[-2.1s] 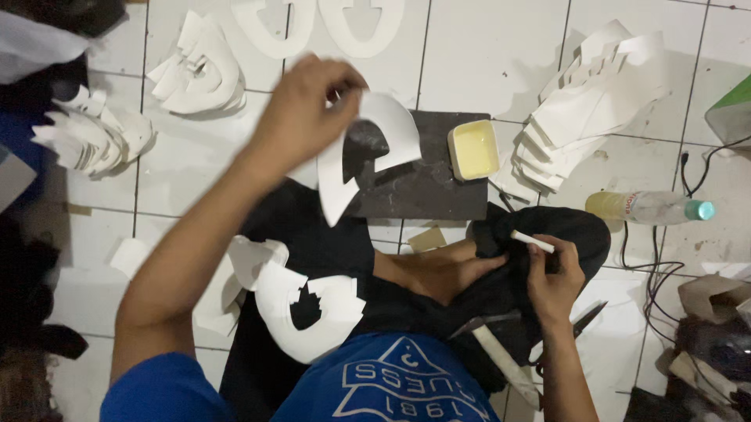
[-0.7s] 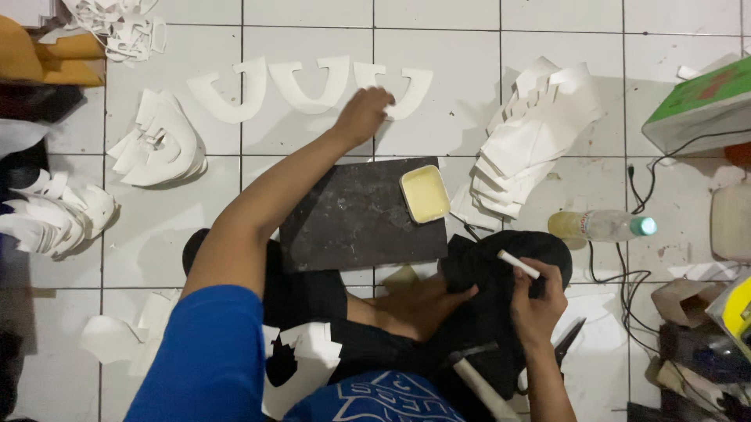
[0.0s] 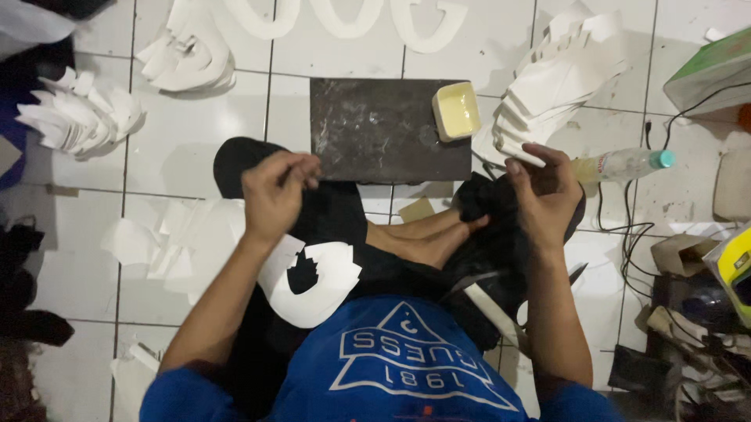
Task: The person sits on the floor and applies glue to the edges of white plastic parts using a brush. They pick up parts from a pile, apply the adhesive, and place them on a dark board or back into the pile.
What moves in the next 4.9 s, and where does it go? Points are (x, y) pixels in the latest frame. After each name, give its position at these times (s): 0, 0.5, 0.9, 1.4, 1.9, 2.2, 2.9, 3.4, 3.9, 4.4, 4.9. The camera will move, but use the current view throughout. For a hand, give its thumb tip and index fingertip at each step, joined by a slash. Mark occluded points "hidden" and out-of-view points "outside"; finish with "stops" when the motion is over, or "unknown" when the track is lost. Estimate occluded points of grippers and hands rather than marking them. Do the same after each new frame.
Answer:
white glue brush: (524, 157) (491, 130) (462, 105) (463, 136) (477, 139) (488, 138) (493, 136) (493, 137) (371, 110) (352, 108) (340, 113)
white U-shaped piece: (305, 291) (305, 291) (305, 291) (303, 290) (303, 288) (302, 299) (376, 142) (372, 143) (375, 151) stops
left hand: (310, 162)/(316, 163) (195, 237)/(206, 245) (263, 276)/(252, 276) (280, 280)/(250, 272) (287, 294)/(262, 297) (267, 304)/(260, 317) (356, 159)/(337, 147) (352, 152)/(329, 114) (351, 158)/(337, 128) (350, 157)/(336, 127) (351, 158)/(329, 117)
right hand: (509, 163)/(528, 152) (483, 135)/(494, 126) (455, 107)/(458, 102) (457, 136)/(464, 133) (474, 134)/(480, 135) (486, 133)/(492, 134) (489, 134)/(496, 134) (497, 133)/(499, 136) (374, 110)/(373, 108) (351, 105)/(351, 108) (337, 112)/(338, 115)

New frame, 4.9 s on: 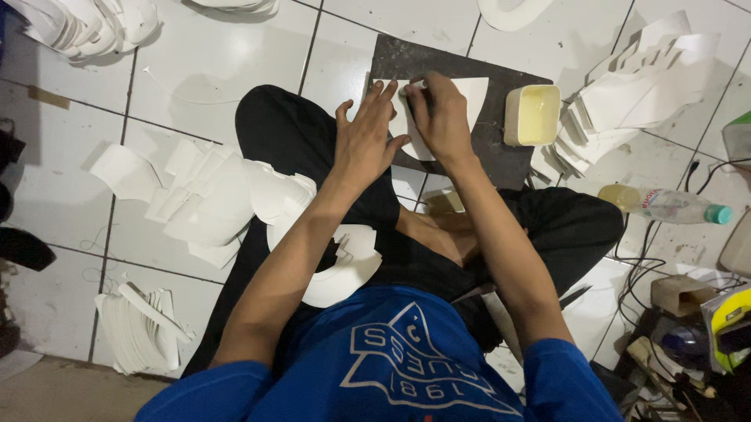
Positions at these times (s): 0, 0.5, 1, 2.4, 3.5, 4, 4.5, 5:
white glue brush: (415, 87) (410, 86) (415, 105) (544, 110) (467, 82) (463, 84) (469, 109) (467, 115)
white U-shaped piece: (422, 131) (426, 132) (426, 132) (436, 125) (426, 130) (426, 131) stops
left hand: (405, 136)/(396, 86) (407, 137)/(396, 85) (407, 137)/(395, 84) (410, 139)/(399, 111) (446, 83)/(449, 58) (445, 86)/(450, 61) (441, 70)/(467, 81) (445, 72)/(468, 86)
right hand: (413, 86)/(411, 89) (411, 85)/(415, 90) (422, 112)/(414, 109) (535, 113)/(540, 108) (465, 84)/(470, 83) (462, 86)/(462, 83) (471, 112)/(469, 109) (473, 113)/(471, 112)

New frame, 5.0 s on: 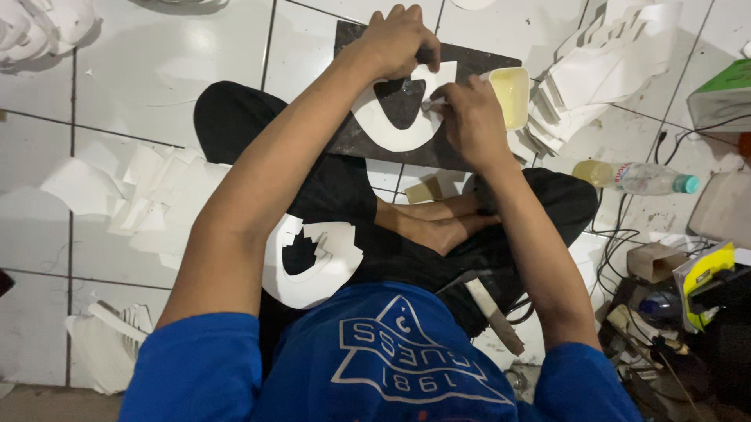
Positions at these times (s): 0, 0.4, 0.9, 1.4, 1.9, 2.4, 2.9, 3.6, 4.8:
white glue brush: (434, 103) (421, 128) (404, 132) (413, 128) (437, 93) (435, 84) (437, 76) (423, 67) (406, 132)
left hand: (409, 59)/(434, 72) (409, 64)/(434, 65) (418, 177)/(409, 146) (404, 161)/(396, 135) (413, 174)/(415, 140) (408, 171)/(415, 140) (407, 171)/(415, 140) (407, 170)/(414, 141) (399, 171)/(409, 149)
right hand: (440, 100)/(437, 99) (427, 126)/(424, 128) (401, 139)/(403, 130) (414, 132)/(416, 125) (449, 95)/(443, 95) (433, 83)/(442, 90) (437, 74)/(447, 83) (423, 66)/(426, 64) (411, 133)/(409, 128)

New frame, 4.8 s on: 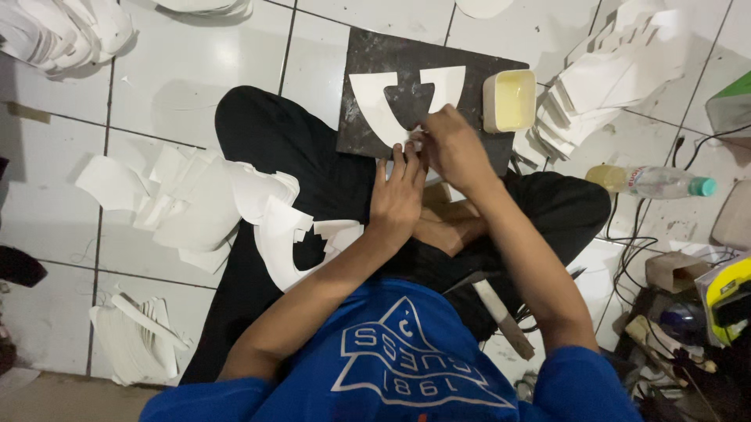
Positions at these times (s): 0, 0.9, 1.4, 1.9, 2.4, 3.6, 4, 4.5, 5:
white glue brush: (417, 135) (526, 102) (571, 177) (584, 187) (588, 173) (569, 171) (521, 208) (557, 215) (529, 207)
white U-shaped piece: (407, 117) (408, 109) (404, 111) (470, 25) hidden (582, 0) stops
stack of white U-shaped pieces: (299, 245) (299, 245) (299, 245) (299, 245) (299, 245) (299, 245) (299, 245) (299, 245) (321, 263)
left hand: (410, 173)/(420, 152) (422, 150)/(422, 148) (423, 153)/(422, 156) outside outside (496, 73)/(492, 86) (501, 239)/(506, 205) (239, 212)/(235, 206) (307, 255)/(259, 248)
right hand: (422, 136)/(419, 130) (524, 103)/(534, 99) (571, 178)/(580, 178) (588, 189)/(588, 188) (591, 174)/(589, 174) (571, 176)/(577, 173) (531, 218)/(527, 202) (579, 222)/(569, 225) (546, 213)/(541, 217)

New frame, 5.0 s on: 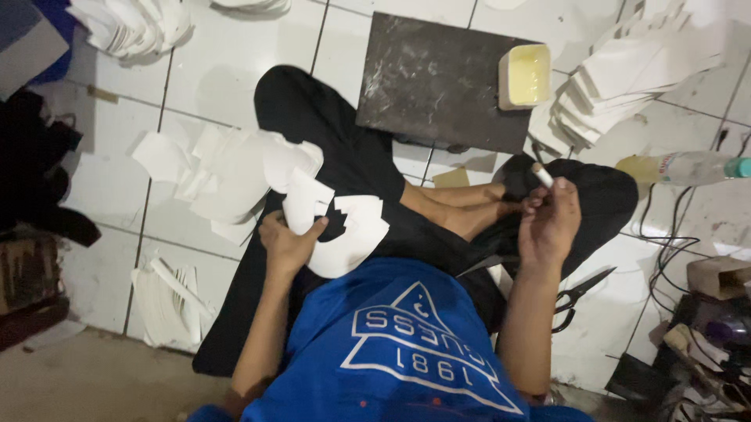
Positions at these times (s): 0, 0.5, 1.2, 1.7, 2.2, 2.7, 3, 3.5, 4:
white glue brush: (543, 176) (534, 174) (552, 183) (559, 186) (554, 190) (554, 184) (552, 183) (564, 184) (555, 76)
stack of white U-shaped pieces: (337, 229) (331, 235) (420, 51) (397, 86) (398, 90) (413, 40) (383, 41) (327, 43) (327, 43)
left hand: (324, 219)/(281, 214) (327, 227)/(295, 218) (404, 48)/(402, 41) (372, 98)/(326, 66) (405, 128)/(413, 96) (384, 49)/(397, 26) (317, 6)/outside (285, 55)/(283, 34) (286, 171)/(262, 167)
right hand: (561, 181)/(556, 186) (551, 179)/(547, 182) (569, 191)/(565, 193) (577, 192)/(573, 195) (571, 197)/(568, 199) (569, 191)/(571, 196) (568, 190)/(568, 195) (584, 190)/(587, 197) (545, 76)/(557, 74)

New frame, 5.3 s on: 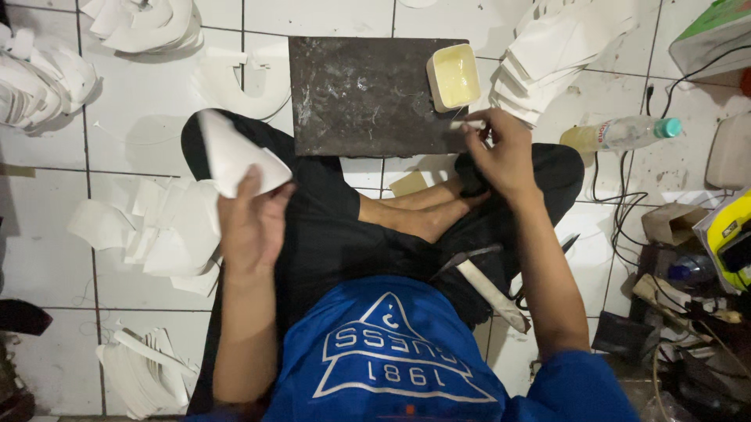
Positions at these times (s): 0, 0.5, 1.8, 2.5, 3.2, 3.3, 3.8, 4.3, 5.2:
white glue brush: (468, 124) (477, 112) (494, 202) (491, 195) (509, 207) (534, 193) (643, 181) (456, 206) (486, 196)
white notched triangular piece: (241, 158) (320, 131) (401, 170) (399, 171) (376, 143) (391, 148) (365, 137) (404, 160) (395, 242)
left hand: (258, 168)/(249, 159) (333, 145)/(322, 129) (414, 206)/(389, 229) (415, 210)/(414, 211) (387, 170)/(390, 139) (404, 178)/(405, 161) (374, 162)/(377, 149) (382, 169)/(406, 161) (420, 221)/(423, 216)
right hand: (463, 127)/(467, 120) (473, 120)/(479, 107) (482, 208)/(484, 195) (476, 204)/(478, 185) (492, 220)/(496, 196) (526, 201)/(526, 190) (625, 175)/(624, 179) (458, 215)/(444, 202) (475, 208)/(469, 193)

